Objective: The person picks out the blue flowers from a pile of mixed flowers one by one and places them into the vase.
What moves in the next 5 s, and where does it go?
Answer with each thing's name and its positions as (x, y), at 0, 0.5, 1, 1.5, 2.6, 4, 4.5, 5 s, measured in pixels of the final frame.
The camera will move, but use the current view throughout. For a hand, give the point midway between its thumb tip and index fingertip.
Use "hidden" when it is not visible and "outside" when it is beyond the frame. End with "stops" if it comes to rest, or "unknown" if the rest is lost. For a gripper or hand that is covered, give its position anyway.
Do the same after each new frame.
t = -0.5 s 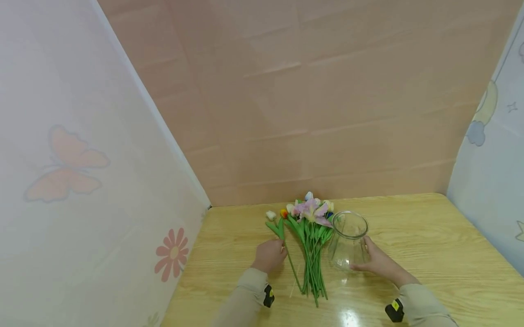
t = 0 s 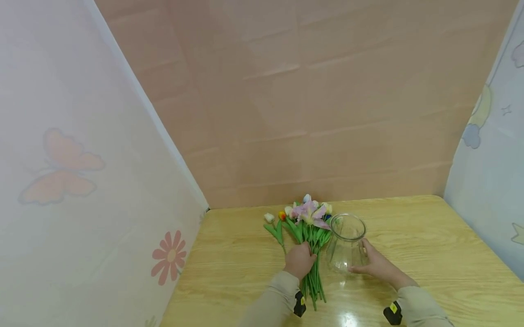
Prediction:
pink lily: (309, 216) (310, 205) (250, 200) (244, 229) stops
white tulip: (282, 244) (282, 244) (282, 244) (282, 244) (282, 244) (234, 238) (231, 238) (229, 242)
left hand: (318, 260) (314, 245) (256, 232) (244, 255) (293, 267) (236, 256) (231, 256) (229, 260)

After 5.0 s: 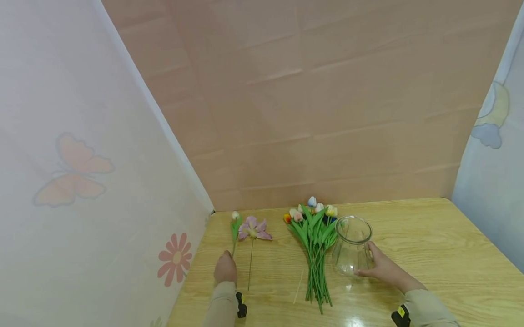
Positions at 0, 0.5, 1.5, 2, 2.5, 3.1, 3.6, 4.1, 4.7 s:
peach pink tulip: (309, 243) (309, 243) (309, 243) (308, 243) (288, 220) (269, 232) (269, 246) stops
left hand: (234, 262) (236, 263) (317, 270) (314, 265) (293, 239) (271, 246) (270, 257) (272, 256) (311, 256)

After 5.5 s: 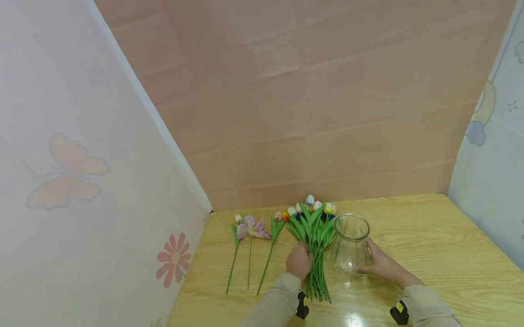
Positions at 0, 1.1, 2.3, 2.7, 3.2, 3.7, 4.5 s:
light blue tulip: (310, 231) (291, 205) (263, 239) stops
left hand: (316, 258) (296, 230) (263, 254) (263, 257) (271, 247) (308, 255) (316, 262)

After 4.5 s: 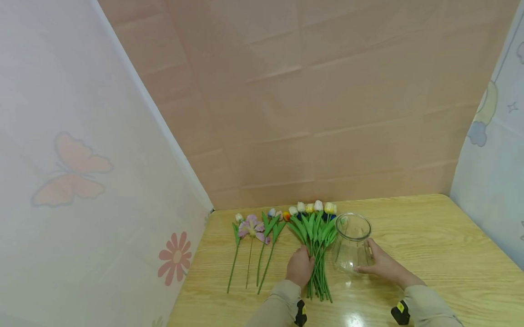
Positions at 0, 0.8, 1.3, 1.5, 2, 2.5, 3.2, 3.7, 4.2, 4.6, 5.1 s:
yellow and white tulip: (314, 237) (313, 238) (297, 220) (282, 216) (258, 230) (258, 240) stops
yellow and white tulip: (321, 238) (321, 238) (321, 238) (321, 238) (321, 238) (321, 238) (321, 238) (321, 238) (321, 238) (322, 237) (315, 229)
left hand: (317, 261) (317, 258) (303, 242) (288, 237) (260, 251) (257, 258) (289, 254) (316, 268) (320, 268) (320, 266) (312, 244)

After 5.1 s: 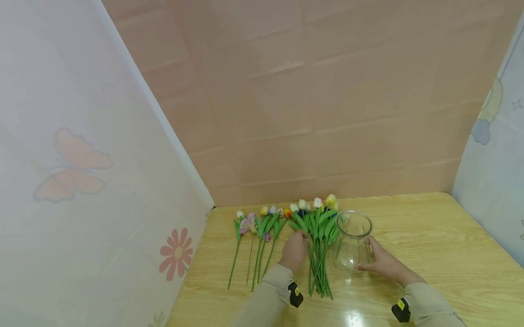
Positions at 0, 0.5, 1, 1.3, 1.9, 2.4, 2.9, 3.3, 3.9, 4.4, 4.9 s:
yellow and white tulip: (315, 226) (282, 185) (248, 210) (244, 227) (244, 238) stops
white tulip: hidden hidden hidden hidden hidden hidden (315, 235) (315, 235) (313, 235) (301, 207) (261, 220)
left hand: (313, 241) (282, 212) (249, 230) (242, 249) (240, 256) (261, 241) (311, 248) (323, 264) (324, 263) (300, 233) (259, 239)

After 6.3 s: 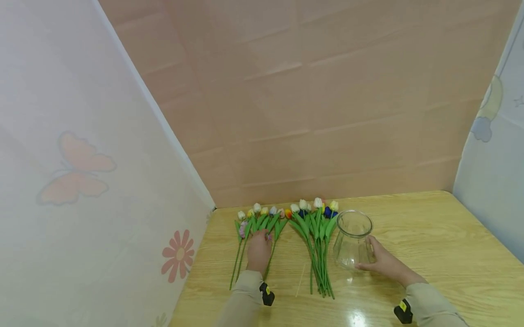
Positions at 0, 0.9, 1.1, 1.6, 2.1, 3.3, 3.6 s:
pale pink tulip: (316, 233) (316, 234) (314, 234) (314, 234) (299, 234) (260, 228) (258, 233)
left hand: (275, 239) (317, 267) (319, 267) (316, 263) (304, 252) (264, 243) (261, 248)

